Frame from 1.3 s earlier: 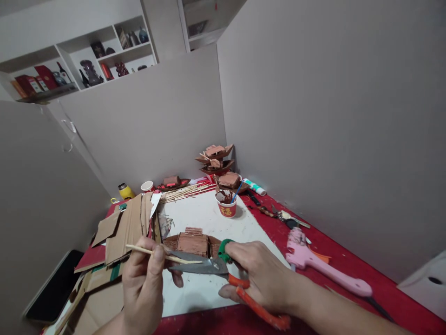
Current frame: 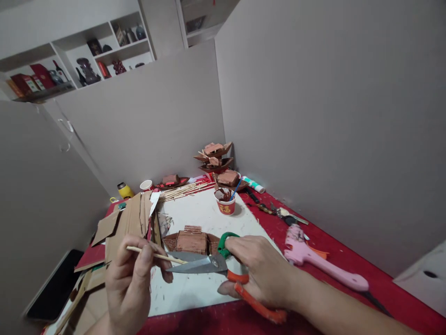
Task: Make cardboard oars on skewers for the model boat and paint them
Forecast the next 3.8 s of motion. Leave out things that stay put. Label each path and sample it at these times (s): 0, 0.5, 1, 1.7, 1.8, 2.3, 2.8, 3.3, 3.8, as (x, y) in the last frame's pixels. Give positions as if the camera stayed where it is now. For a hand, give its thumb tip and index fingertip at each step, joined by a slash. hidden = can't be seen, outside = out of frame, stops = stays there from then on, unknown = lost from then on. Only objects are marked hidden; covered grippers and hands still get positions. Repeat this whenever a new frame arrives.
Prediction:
scissors with green and orange handles: (224, 266) (224, 266) (224, 269) (224, 267) (225, 268) (211, 300) (206, 310) stops
short wooden skewer: (162, 257) (162, 258) (162, 258) (163, 257) (164, 257) (109, 234) (206, 256) (259, 234) (235, 238)
left hand: (149, 248)/(154, 255) (150, 249)/(152, 253) (148, 251)/(150, 256) (149, 247)/(157, 254) (146, 247)/(156, 253) (89, 237)/(89, 234) (185, 290)/(199, 273) (177, 234)/(180, 225) (177, 228)/(175, 231)
right hand: (218, 291)/(233, 266) (219, 290)/(235, 268) (219, 290)/(238, 273) (218, 288)/(238, 270) (220, 290)/(239, 271) (224, 307)/(229, 294) (221, 267)/(209, 263) (254, 212)/(253, 222) (224, 243)/(226, 246)

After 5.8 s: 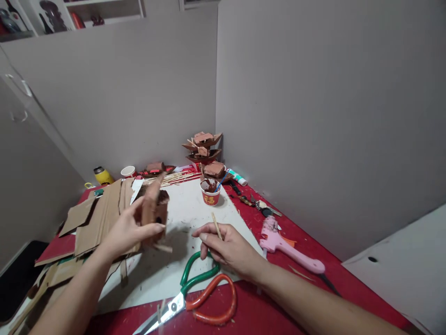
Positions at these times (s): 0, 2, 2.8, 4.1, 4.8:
short wooden skewer: (219, 233) (220, 227) (207, 219) (197, 234) (202, 237)
brown cardboard model boat: (153, 214) (181, 217) (175, 227) stops
left hand: (157, 217)/(154, 201) (149, 251)/(151, 261) (129, 199)/(127, 219) (181, 236)/(191, 224) (182, 239)/(191, 228)
right hand: (198, 236)/(193, 238) (211, 241)/(215, 246) (202, 229)/(208, 235) (190, 237)/(189, 247) (196, 238)/(193, 244)

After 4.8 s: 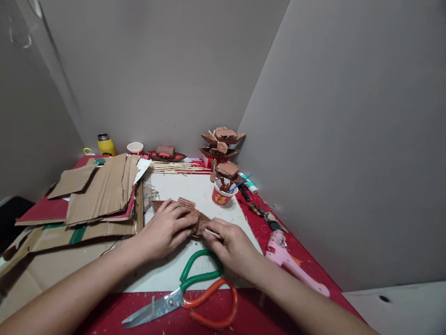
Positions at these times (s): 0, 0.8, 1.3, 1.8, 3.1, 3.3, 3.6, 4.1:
short wooden skewer: (214, 234) hidden hidden (233, 245) (247, 255) (246, 258) (246, 266) (244, 256)
right hand: (207, 234)/(202, 240) (250, 223)/(225, 227) unknown

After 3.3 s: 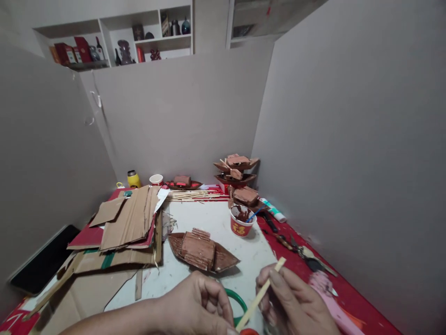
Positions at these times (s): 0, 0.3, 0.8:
left hand: outside/(228, 331) outside outside

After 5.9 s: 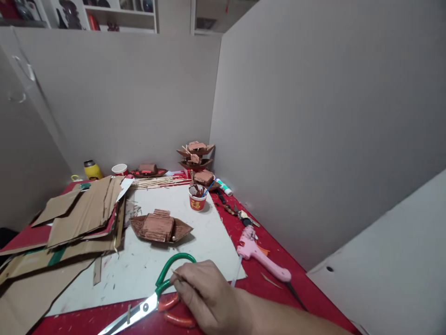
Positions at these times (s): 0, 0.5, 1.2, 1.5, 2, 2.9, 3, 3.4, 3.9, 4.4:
short wooden skewer: (175, 274) (177, 280) (185, 258) (188, 238) (192, 231) (179, 246) (185, 240) (195, 269) (198, 263) (191, 251)
small corrugated cardboard oar blade: hidden hidden (173, 266) (167, 258) (166, 263) (163, 256) (163, 256) (171, 277) (172, 288) (174, 282)
right hand: (182, 287)/(177, 299) (180, 279)/(175, 292) (173, 268)/(172, 284) (184, 242)/(181, 263) (192, 232)/(185, 239) (182, 247)/(182, 250) (188, 243)/(187, 244) (193, 273)/(188, 275) (193, 265)/(191, 267) (183, 259)/(180, 262)

